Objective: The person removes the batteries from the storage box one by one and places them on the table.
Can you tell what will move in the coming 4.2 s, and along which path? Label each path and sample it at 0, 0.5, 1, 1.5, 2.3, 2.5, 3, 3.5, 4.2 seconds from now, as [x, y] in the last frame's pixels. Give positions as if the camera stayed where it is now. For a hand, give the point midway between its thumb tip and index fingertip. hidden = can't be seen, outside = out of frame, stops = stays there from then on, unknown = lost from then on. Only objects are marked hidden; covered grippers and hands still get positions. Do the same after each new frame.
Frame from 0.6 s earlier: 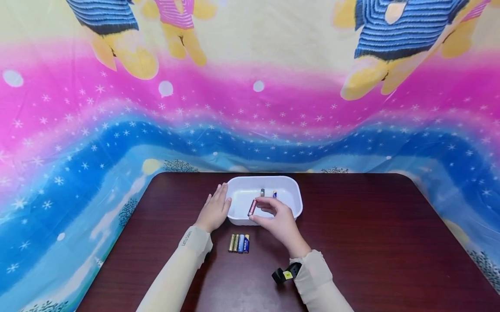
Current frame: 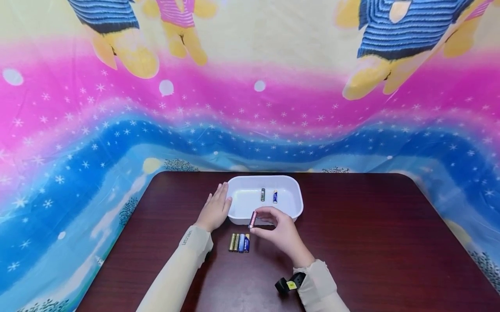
red battery: [252, 219] [253, 226] [253, 233] [254, 237] [254, 239] stops
right hand: [255, 222] [255, 228] [256, 236] [255, 239] [254, 241] stops

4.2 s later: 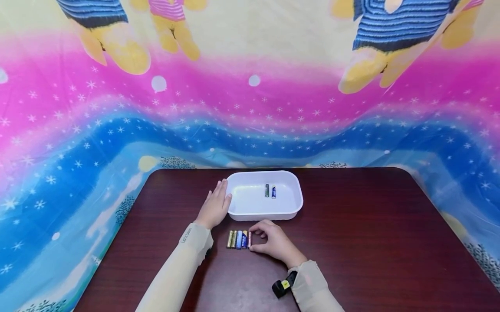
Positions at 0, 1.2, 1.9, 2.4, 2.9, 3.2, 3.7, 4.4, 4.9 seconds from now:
right hand: [251, 241] [251, 238] [256, 228] [262, 209] [265, 193] [265, 188] [266, 186] [267, 189] [268, 191]

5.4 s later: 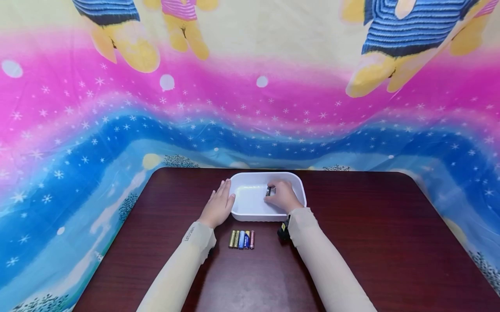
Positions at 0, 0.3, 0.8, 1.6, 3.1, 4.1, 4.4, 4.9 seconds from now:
dark green and silver battery: [269, 191] [267, 189] [267, 186] [267, 182] [268, 199] [264, 221] [262, 226] [261, 230]
right hand: [268, 193] [267, 190] [266, 188] [267, 183] [269, 199] [265, 221] [263, 228] [261, 232]

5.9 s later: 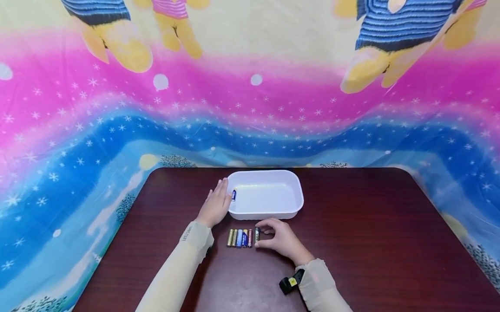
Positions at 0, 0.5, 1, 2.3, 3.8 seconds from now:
right hand: [257, 237] [256, 239] [255, 239] [257, 230] [249, 197]

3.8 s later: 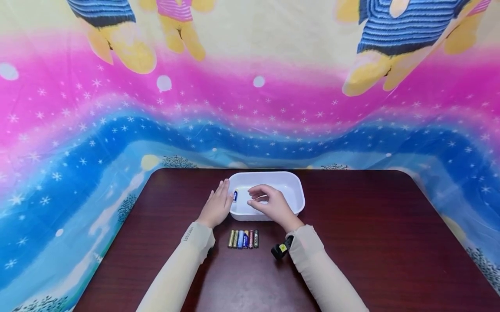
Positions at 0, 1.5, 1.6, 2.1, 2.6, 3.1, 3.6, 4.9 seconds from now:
right hand: [250, 198] [238, 193] [238, 193] [238, 195] [238, 196] [238, 198] [238, 199] [247, 198]

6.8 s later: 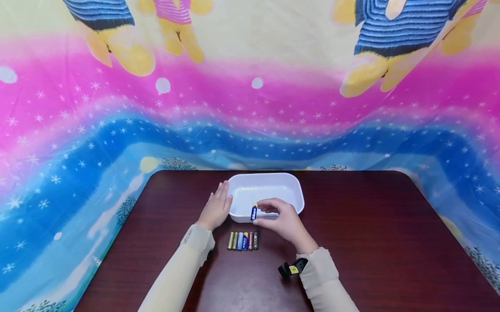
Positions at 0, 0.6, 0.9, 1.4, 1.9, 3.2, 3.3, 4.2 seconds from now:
blue battery with yellow tip: [254, 212] [255, 223] [256, 228] [259, 234] [261, 238] stops
right hand: [257, 214] [258, 225] [260, 230] [263, 237] [264, 242] stops

